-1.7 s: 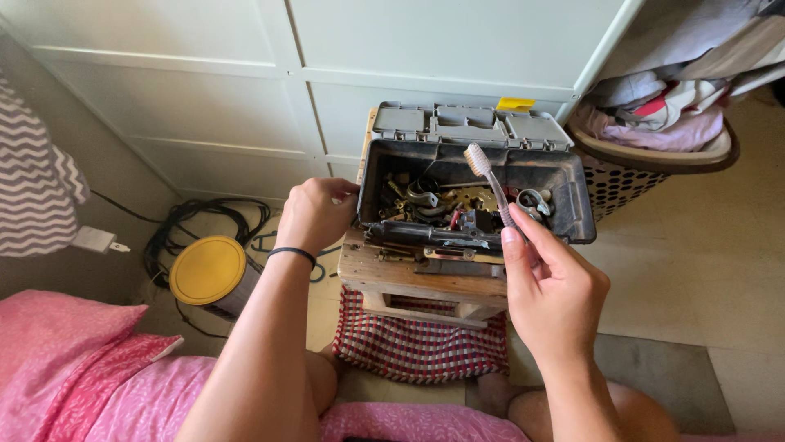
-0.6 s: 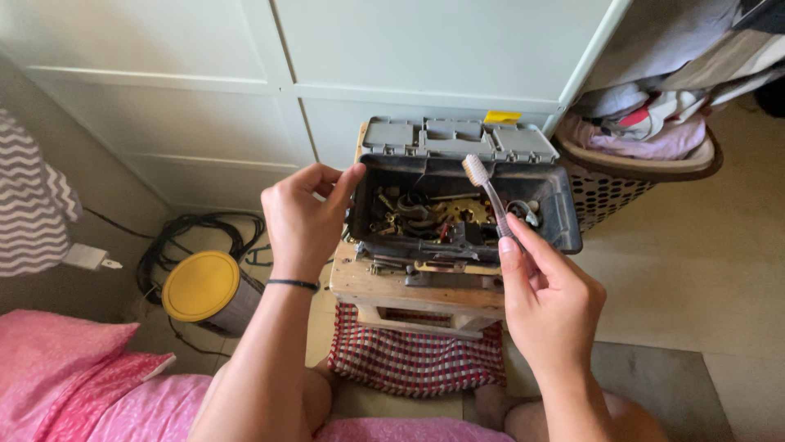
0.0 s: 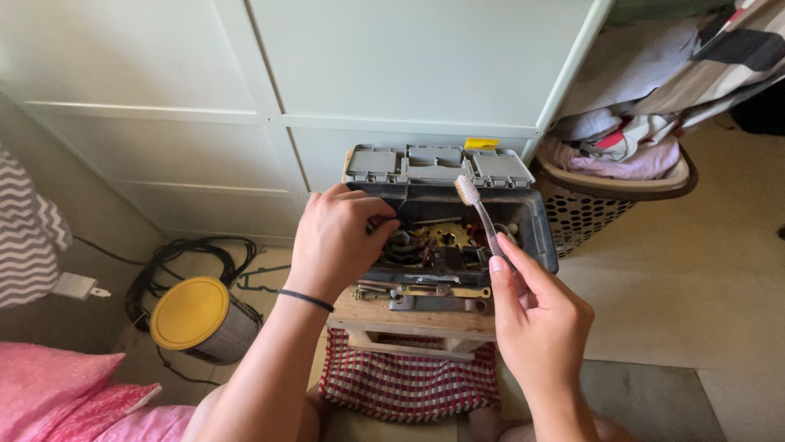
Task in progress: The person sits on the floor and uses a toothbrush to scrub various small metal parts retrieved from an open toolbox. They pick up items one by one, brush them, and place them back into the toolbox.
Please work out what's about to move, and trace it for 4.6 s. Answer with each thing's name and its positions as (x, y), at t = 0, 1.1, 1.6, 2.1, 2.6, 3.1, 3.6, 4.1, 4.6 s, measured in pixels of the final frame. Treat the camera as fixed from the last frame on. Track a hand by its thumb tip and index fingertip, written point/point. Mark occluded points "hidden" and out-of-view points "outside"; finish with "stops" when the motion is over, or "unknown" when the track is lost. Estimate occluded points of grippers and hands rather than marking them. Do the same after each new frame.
translucent toothbrush: (489, 230) (511, 223) (495, 221) (454, 246) (451, 245) (427, 254) (445, 248) (458, 249) (473, 239)
thin metal rod: (435, 221) hidden (416, 206) (399, 224) (400, 230) (409, 226) (396, 230) (400, 233) (404, 230)
left hand: (396, 221)/(388, 217) (444, 213)/(435, 222) (400, 208)/(390, 203) (387, 225)/(375, 240) (389, 231)/(377, 243) stops
right hand: (495, 262)/(508, 235) (514, 257)/(527, 230) (500, 259)/(514, 231) (466, 277)/(469, 250) (464, 274)/(469, 247) (442, 284)/(441, 255) (459, 274)/(459, 251) (469, 272)/(471, 248) (482, 268)/(488, 243)

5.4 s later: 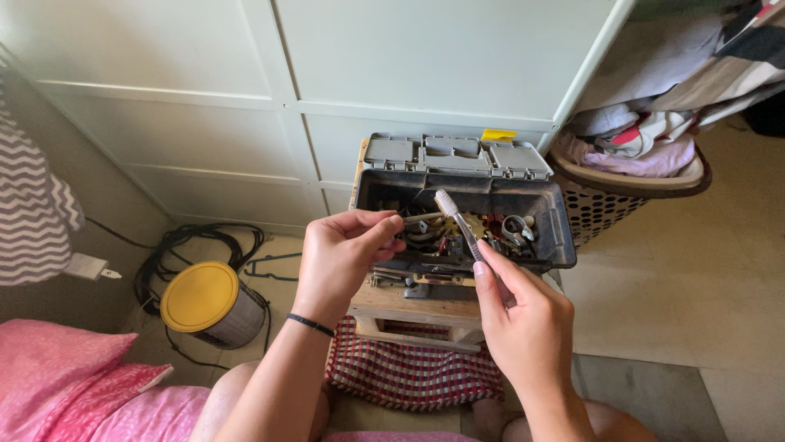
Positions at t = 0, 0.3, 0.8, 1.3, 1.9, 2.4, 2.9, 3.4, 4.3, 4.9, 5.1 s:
translucent toothbrush: (470, 238) (465, 235) (445, 244) (461, 234) (438, 252) (443, 248) (448, 248) (453, 240) (464, 232) (441, 240) (441, 240)
thin metal rod: (415, 219) (407, 210) (399, 217) (394, 222) (399, 222) (419, 210) (431, 205) (431, 211) (410, 210) (402, 209) (400, 209)
left hand: (393, 219)/(396, 218) (378, 211)/(382, 216) (380, 208)/(385, 225) (357, 186)/(371, 206) (376, 175)/(395, 193) (393, 184)/(422, 188) (416, 237)/(424, 203) (398, 222)/(395, 202) (389, 206)/(383, 201) (397, 217)/(400, 205) (400, 215)/(398, 208)
right hand: (477, 266)/(485, 241) (473, 265)/(479, 239) (456, 274)/(457, 247) (470, 270)/(477, 242) (452, 281)/(454, 251) (460, 280)/(460, 252) (463, 279)/(463, 250) (469, 273)/(471, 247) (477, 266)/(481, 238) (454, 273)/(455, 244) (454, 272)/(454, 245)

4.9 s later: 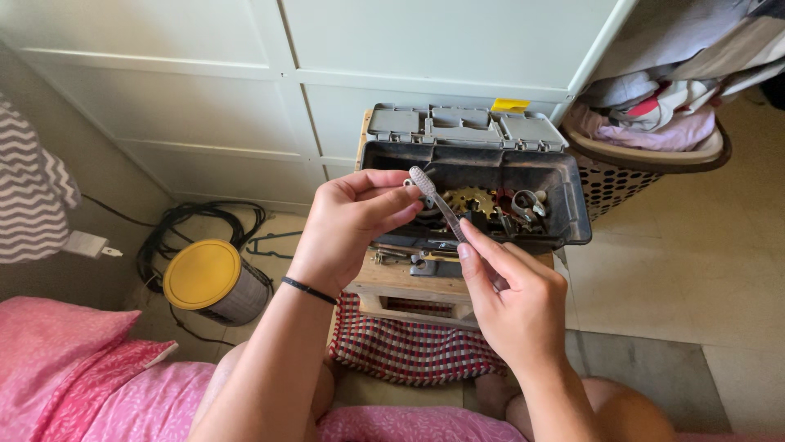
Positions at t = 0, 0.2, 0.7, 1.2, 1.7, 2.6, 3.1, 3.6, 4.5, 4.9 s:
translucent toothbrush: (449, 215) (449, 215) (451, 215) (491, 203) (492, 199) (470, 210) (467, 208) (445, 220) (490, 202) (483, 209)
thin metal rod: (408, 183) (406, 183) (411, 187) (428, 180) (427, 175) (422, 180) (420, 180) (422, 173) (428, 187) (426, 188)
left hand: (403, 191)/(406, 180) (406, 189)/(404, 182) (402, 188)/(402, 186) (400, 188)/(402, 191) (391, 181)/(394, 183) (399, 187)/(398, 186) (394, 181)/(399, 185) (395, 181)/(403, 185) (401, 201)/(411, 194) (399, 199)/(409, 196)
right hand: (463, 249)/(464, 219) (462, 249)/(463, 220) (465, 248)/(467, 219) (498, 234)/(507, 206) (502, 235)/(510, 208) (479, 239)/(485, 212) (476, 240)/(482, 211) (459, 250)/(459, 223) (500, 233)/(509, 206) (492, 242)/(500, 214)

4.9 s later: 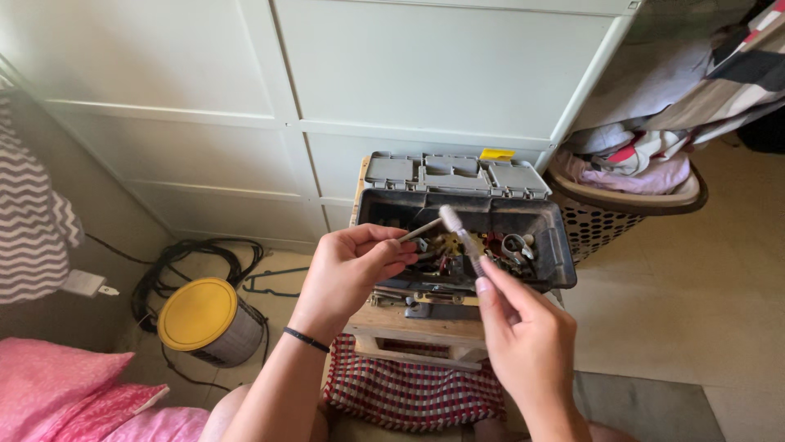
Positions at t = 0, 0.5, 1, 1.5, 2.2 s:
translucent toothbrush: (472, 252) (444, 266) (441, 264) (443, 259) (432, 265)
left hand: (394, 241)/(404, 238) (383, 230)/(403, 235) (384, 229)/(393, 235) (390, 231)/(396, 231) (383, 223)/(393, 232)
right hand: (482, 283)/(489, 257) (455, 296)/(457, 267) (453, 292)/(454, 266) (458, 291)/(458, 263) (446, 296)/(447, 266)

